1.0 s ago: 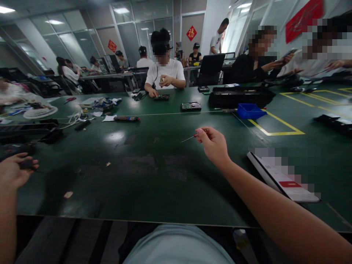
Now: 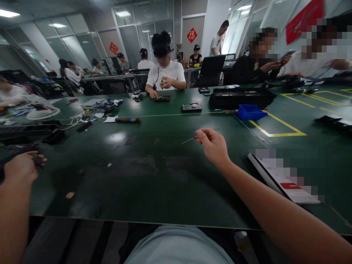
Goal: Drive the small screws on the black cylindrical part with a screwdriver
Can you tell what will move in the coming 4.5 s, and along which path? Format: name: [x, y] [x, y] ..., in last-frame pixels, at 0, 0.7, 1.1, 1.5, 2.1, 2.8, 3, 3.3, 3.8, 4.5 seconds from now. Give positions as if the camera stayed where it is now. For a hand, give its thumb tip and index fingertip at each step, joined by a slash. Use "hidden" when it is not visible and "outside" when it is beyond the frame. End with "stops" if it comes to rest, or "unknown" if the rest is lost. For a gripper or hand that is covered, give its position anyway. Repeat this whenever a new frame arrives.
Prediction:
small red-handled screwdriver: [195, 137] [192, 141] [194, 147] [191, 140] [190, 141] [191, 142] [191, 139] [193, 140] [193, 139] [192, 141]
black cylindrical part with silver rim: [37, 160] [164, 143] [177, 150] [175, 147] stops
left hand: [39, 157]/[39, 152] [165, 141]/[170, 136] [180, 156]/[183, 144] [178, 152]/[180, 142] stops
right hand: [198, 131]/[195, 135] [194, 135]/[192, 139] [192, 135]/[194, 145] [195, 134]/[192, 136] [194, 137]/[190, 139] [195, 137]/[191, 137] [195, 135]/[192, 136] [199, 131]/[196, 136] [200, 131]/[196, 135] [195, 138]/[192, 139]

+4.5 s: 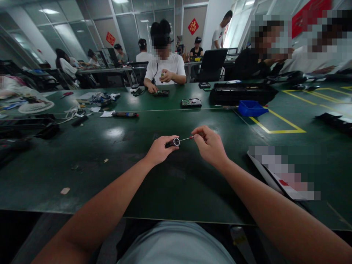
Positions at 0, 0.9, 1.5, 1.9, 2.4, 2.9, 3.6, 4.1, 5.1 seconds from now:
right hand: [195, 134]/[192, 135] [194, 131]/[191, 132] [202, 123]/[199, 130] [197, 128]/[193, 132] [194, 131]/[188, 133] [195, 130]/[191, 137] [194, 131]/[191, 130] [192, 133]/[189, 133] [191, 133]/[190, 136]

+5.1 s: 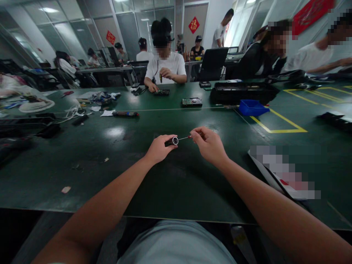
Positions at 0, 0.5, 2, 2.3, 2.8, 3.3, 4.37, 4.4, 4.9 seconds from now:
right hand: [192, 132]/[190, 135] [195, 131]/[192, 130] [196, 130]/[194, 132] [197, 129]/[194, 131] [194, 132]/[192, 136] [195, 132]/[190, 130] [199, 128]/[196, 131] stops

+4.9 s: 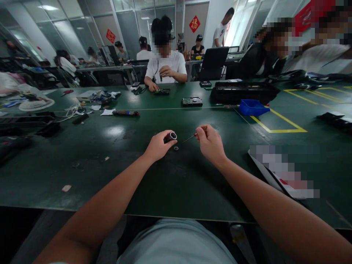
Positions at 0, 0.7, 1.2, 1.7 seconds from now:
black cylindrical part with silver rim: [171, 136] [171, 141] [172, 147] [161, 132]
left hand: [176, 141]/[175, 134] [176, 143]/[177, 140] [178, 152]/[177, 148] [170, 132]/[170, 129]

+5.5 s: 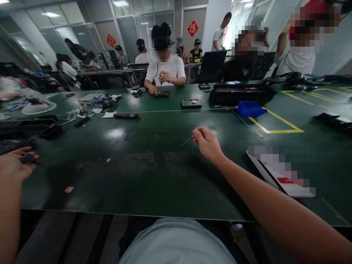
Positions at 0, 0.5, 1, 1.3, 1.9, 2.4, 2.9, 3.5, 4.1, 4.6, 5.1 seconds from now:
black cylindrical part with silver rim: [29, 159] [49, 152] [68, 144] [116, 136] [175, 144] stops
right hand: [194, 130]/[193, 135] [195, 130]/[193, 134] [194, 130]/[193, 135] [194, 130]/[192, 135] [192, 132]/[192, 137] [193, 131]/[191, 132] [197, 129]/[194, 130] [192, 132]/[195, 137] [196, 132]/[191, 129] stops

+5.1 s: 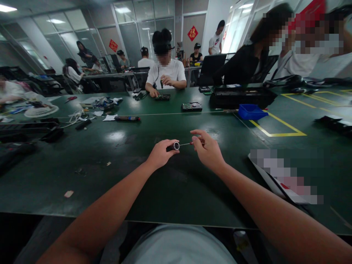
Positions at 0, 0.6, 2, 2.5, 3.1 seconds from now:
right hand: [193, 137]/[190, 133] [191, 138]/[188, 138] [199, 131]/[196, 136] [197, 134]/[195, 137] [194, 135]/[194, 139]

